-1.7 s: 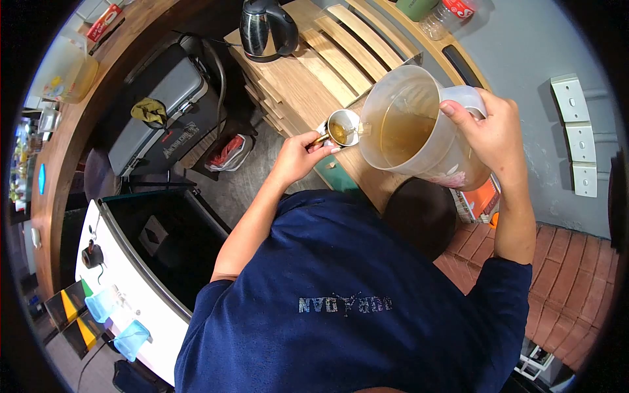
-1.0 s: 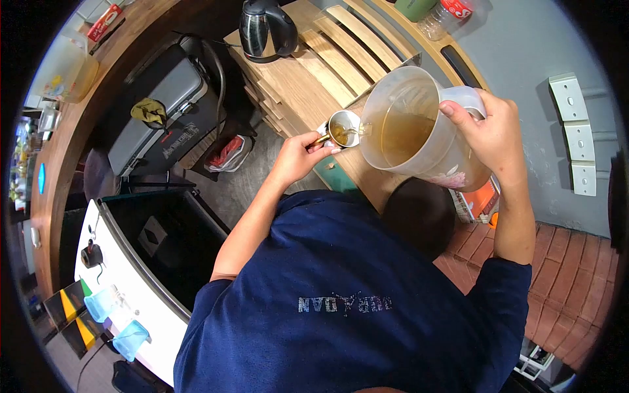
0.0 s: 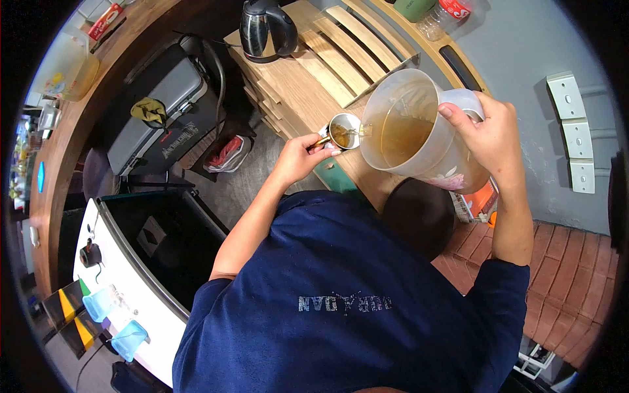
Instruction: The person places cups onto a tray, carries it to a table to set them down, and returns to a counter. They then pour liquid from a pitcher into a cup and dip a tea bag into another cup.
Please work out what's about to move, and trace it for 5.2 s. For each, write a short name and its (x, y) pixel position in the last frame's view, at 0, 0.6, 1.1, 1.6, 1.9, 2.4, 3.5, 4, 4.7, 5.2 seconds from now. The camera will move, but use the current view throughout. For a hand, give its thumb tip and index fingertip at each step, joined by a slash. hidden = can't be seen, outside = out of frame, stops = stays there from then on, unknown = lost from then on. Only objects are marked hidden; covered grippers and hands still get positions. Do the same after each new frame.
white cup with gold handle: (345, 132) (345, 134) (346, 135) (346, 134) (336, 124) (317, 108) hidden (320, 125) (282, 131) (274, 131)
right hand: (444, 105)/(456, 102) (441, 111)/(455, 106) (442, 114)/(455, 108) (445, 112)/(459, 112) (475, 118)/(469, 122) (455, 155)/(444, 164) (439, 165)/(437, 164) (467, 107)/(476, 106) (448, 61)/(466, 63) (457, 59)/(464, 56)

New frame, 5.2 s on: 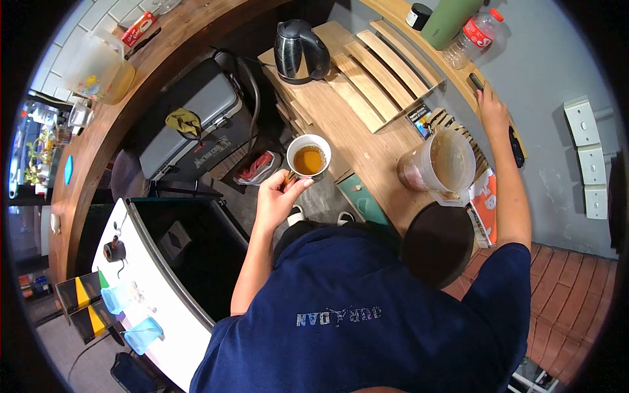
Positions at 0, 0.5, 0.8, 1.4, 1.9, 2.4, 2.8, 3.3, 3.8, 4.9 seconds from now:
white cup with gold handle: (309, 157) (304, 151) (284, 144) (283, 153) (284, 156) (250, 141) (271, 113) (296, 86) (210, 80) (163, 29)
left hand: (309, 180)/(290, 190) (303, 174)/(284, 185) (284, 169)/(264, 180) (288, 178)/(269, 192) (288, 182)/(271, 195) (246, 166)/(229, 172) (269, 139)/(248, 146) (297, 110)/(277, 120) (211, 100)/(198, 112) (163, 36)/(158, 47)
right hand: (480, 88)/(487, 85) (479, 95)/(484, 88) (473, 96)/(484, 89) (465, 89)/(486, 76) (352, 111)/(347, 101) (270, 134)/(263, 124) (296, 106)/(287, 98) (323, 76)/(312, 72) (227, 65)/(221, 63) outside

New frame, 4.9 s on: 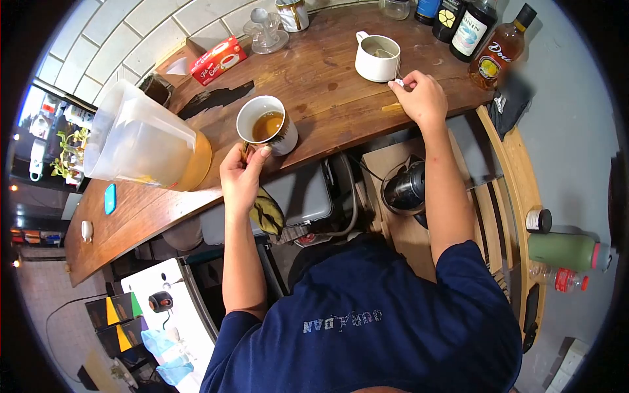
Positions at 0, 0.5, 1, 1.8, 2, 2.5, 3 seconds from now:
tea bag on a string: hidden hidden (377, 51) (256, 54) (216, 103) (235, 128) (254, 124)
right hand: (394, 81)/(410, 80) (401, 79)/(405, 81) (399, 12)/(389, 16) outside (221, 14)/(218, 28) (236, 80)/(230, 91) (277, 95)/(286, 91)

